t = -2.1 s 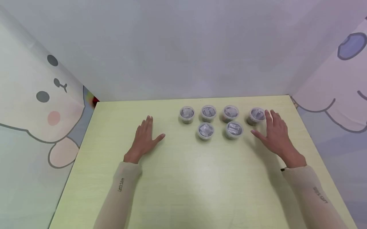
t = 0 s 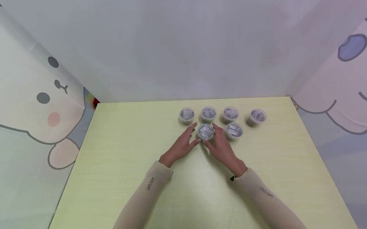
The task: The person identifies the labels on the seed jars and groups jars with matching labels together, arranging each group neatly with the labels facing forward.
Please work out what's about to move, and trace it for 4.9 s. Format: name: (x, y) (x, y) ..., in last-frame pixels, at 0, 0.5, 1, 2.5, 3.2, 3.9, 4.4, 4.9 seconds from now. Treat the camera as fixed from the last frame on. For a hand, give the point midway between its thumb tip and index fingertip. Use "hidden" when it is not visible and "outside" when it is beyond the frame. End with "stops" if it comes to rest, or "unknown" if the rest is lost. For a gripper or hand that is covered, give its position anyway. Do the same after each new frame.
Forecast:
clear seed jar with teal label: (206, 132) (205, 133) (203, 134) (194, 138) stops
left hand: (199, 132) (200, 134) (198, 134) (190, 132) stops
right hand: (210, 133) (209, 133) (205, 136) (202, 133) (198, 135) (200, 133) (198, 134) (200, 132)

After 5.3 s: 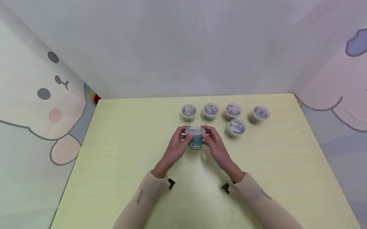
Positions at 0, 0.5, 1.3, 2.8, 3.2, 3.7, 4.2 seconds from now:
clear seed jar with teal label: (196, 137) (195, 138) (190, 138) (150, 129) (145, 126) (142, 125) (140, 122)
left hand: (192, 131) (189, 131) (187, 132) (143, 126) (138, 124) (135, 123) (133, 120)
right hand: (203, 130) (202, 131) (195, 132) (151, 124) (146, 123) (143, 122) (142, 119)

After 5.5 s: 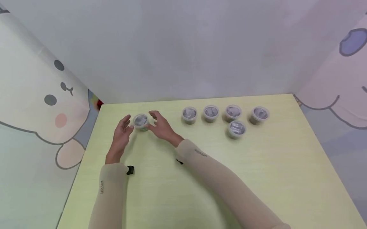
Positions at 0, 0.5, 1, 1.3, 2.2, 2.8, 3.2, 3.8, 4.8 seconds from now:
left hand: (128, 120) (133, 121) (149, 125) (161, 129) (194, 134) (206, 135) (212, 135) (221, 133) (232, 132)
right hand: (146, 118) (158, 118) (171, 122) (180, 123) (215, 127) (236, 129) (244, 130) (250, 130) (243, 131)

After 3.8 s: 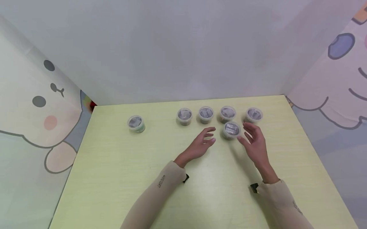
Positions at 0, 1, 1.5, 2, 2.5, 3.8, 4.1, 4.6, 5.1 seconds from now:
clear seed jar with teal label: (231, 130) (231, 130) (231, 131) (224, 135) (211, 139) (197, 141) (195, 143) (192, 142) (192, 143)
left hand: (216, 134) (227, 133) (227, 135) (218, 135) (207, 137) (194, 141) (192, 140) (189, 139) (188, 139)
right hand: (244, 131) (237, 132) (235, 132) (228, 133) (215, 138) (202, 140) (200, 141) (197, 140) (196, 139)

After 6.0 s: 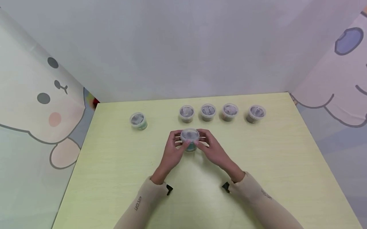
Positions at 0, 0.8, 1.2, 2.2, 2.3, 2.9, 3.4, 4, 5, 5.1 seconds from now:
clear seed jar with teal label: (190, 139) (189, 142) (187, 141) (171, 134) (170, 133) (163, 127) (161, 125) (158, 121) (155, 120) (155, 120)
left hand: (187, 136) (185, 136) (183, 136) (167, 131) (165, 130) (159, 126) (158, 125) (154, 122) stops
right hand: (195, 137) (195, 136) (193, 137) (175, 130) (173, 129) (166, 124) (163, 123) (159, 120) stops

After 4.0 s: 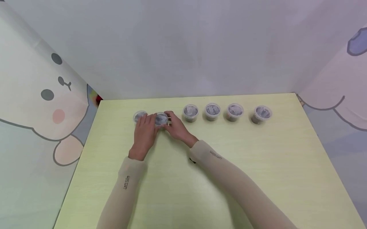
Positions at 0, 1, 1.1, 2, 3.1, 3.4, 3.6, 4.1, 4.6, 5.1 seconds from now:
clear seed jar with reddish label: (190, 113) (190, 113) (190, 113) (190, 113) (190, 113) (191, 116) (192, 118) (190, 129) (191, 132) (190, 135)
left hand: (157, 121) (155, 119) (156, 120) (182, 124) (187, 113) (185, 116) (185, 118) (188, 126) (189, 130) (185, 134)
right hand: (162, 119) (161, 116) (162, 117) (195, 124) (195, 117) (194, 117) (194, 118) (193, 129) (197, 129) (197, 131)

